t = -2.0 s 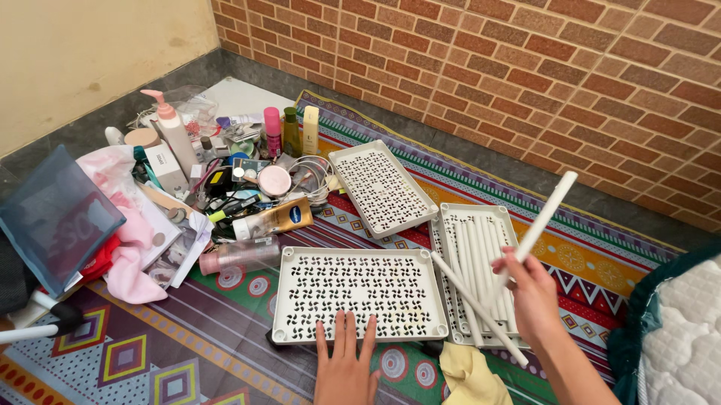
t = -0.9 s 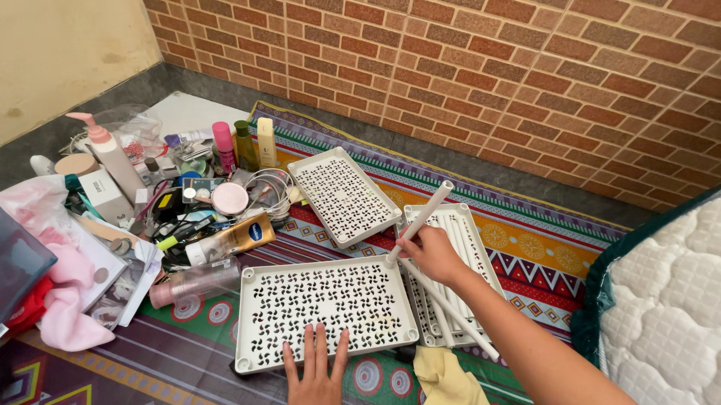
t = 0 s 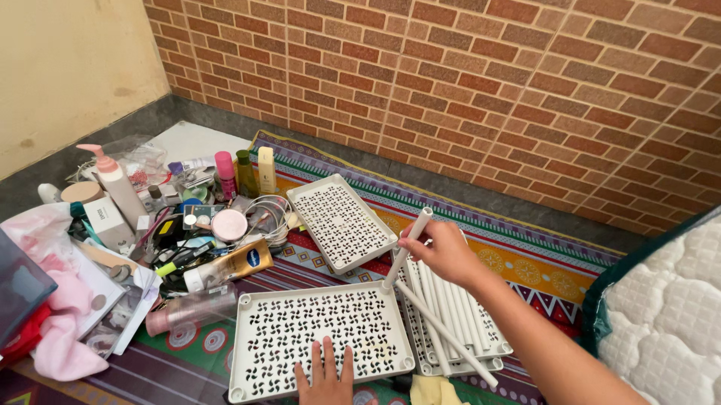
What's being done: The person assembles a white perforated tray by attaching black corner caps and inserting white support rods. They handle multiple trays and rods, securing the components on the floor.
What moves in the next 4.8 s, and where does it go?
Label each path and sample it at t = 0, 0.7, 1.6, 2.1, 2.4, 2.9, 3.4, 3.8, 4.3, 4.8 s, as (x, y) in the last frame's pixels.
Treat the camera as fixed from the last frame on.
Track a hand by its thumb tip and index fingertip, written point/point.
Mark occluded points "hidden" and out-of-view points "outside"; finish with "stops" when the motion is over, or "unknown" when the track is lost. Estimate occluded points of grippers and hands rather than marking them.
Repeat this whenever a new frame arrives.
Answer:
left hand: (367, 393)/(346, 350) (374, 403)/(347, 347) outside/(348, 349) (373, 397)/(349, 343) outside/(348, 345) (345, 376)/(348, 350) (354, 366)/(349, 346) (348, 360)/(348, 344) stops
right hand: (401, 242)/(405, 240) (404, 237)/(404, 237) (421, 244)/(421, 234) (414, 229)/(416, 226) (407, 234)/(411, 225) (415, 245)/(419, 240) (408, 235)/(416, 234) (393, 298)/(380, 266) (427, 253)/(394, 217) (420, 211)/(417, 196)

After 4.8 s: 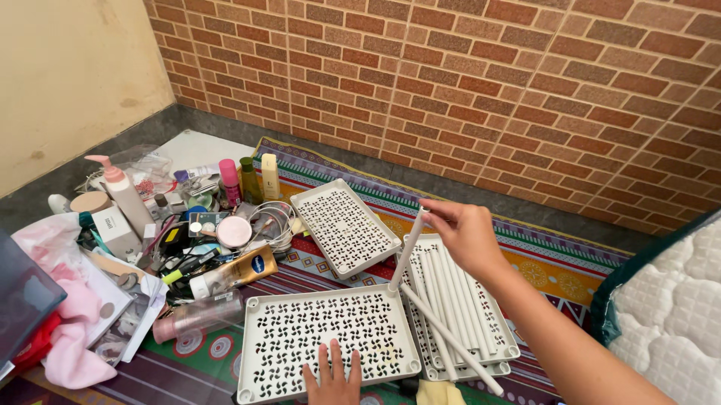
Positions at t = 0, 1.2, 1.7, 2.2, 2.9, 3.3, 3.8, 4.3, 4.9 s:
white support rod: (409, 247) (416, 244) (410, 243) (415, 229) stops
white support rod: (452, 339) (452, 339) (452, 339) (455, 344) (450, 269) (439, 291) (432, 289) (431, 289) (429, 298)
white perforated tray with black wheels: (328, 340) (330, 340) (330, 342) (333, 343) (331, 320) (331, 315) stops
left hand: (353, 373)/(354, 349) (355, 374)/(355, 352) (355, 378)/(357, 353) outside/(355, 356) (366, 356)/(356, 327) (363, 350)/(357, 324) stops
right hand: (424, 219)/(421, 204) (430, 208)/(429, 199) (423, 212)/(425, 209) (430, 320)/(438, 300) (451, 269)/(453, 266) (437, 293)/(442, 290) (431, 291)/(435, 285) (428, 281)/(427, 254) (454, 274)/(450, 270)

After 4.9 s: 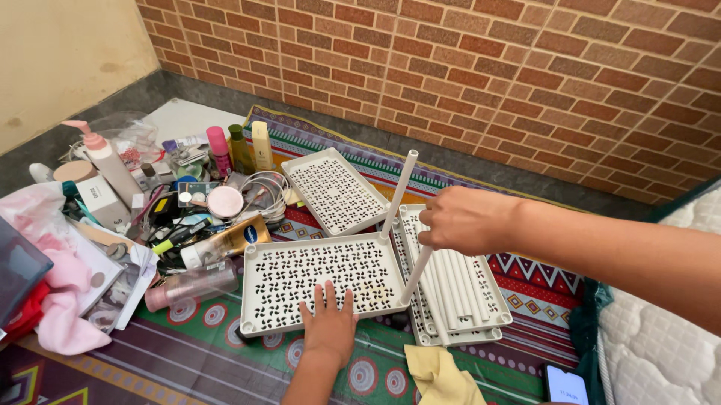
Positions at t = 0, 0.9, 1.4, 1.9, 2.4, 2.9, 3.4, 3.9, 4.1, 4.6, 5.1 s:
white support rod: (419, 264) (439, 260) (444, 253) (429, 258) (421, 261) (429, 269) (424, 252) (433, 257) (437, 253) (432, 248) (423, 259)
left hand: (354, 315)/(348, 291) (455, 278)/(430, 246) (448, 261)/(438, 251) (354, 329)/(370, 291) (360, 322)/(364, 307) (358, 322)/(364, 311) (360, 311)/(364, 299) (360, 314)/(367, 306) (360, 315)/(367, 304) (362, 312)/(369, 297) (358, 315)/(362, 306)
right hand: (446, 240)/(441, 236) (452, 252)/(442, 211) (448, 236)/(442, 223) (441, 254)/(442, 243) (434, 258)/(443, 254) (443, 277)/(438, 254) (435, 264)/(449, 262) (428, 262)/(433, 254) (439, 259)/(449, 253) (435, 266)/(446, 268) (434, 260)/(434, 254)

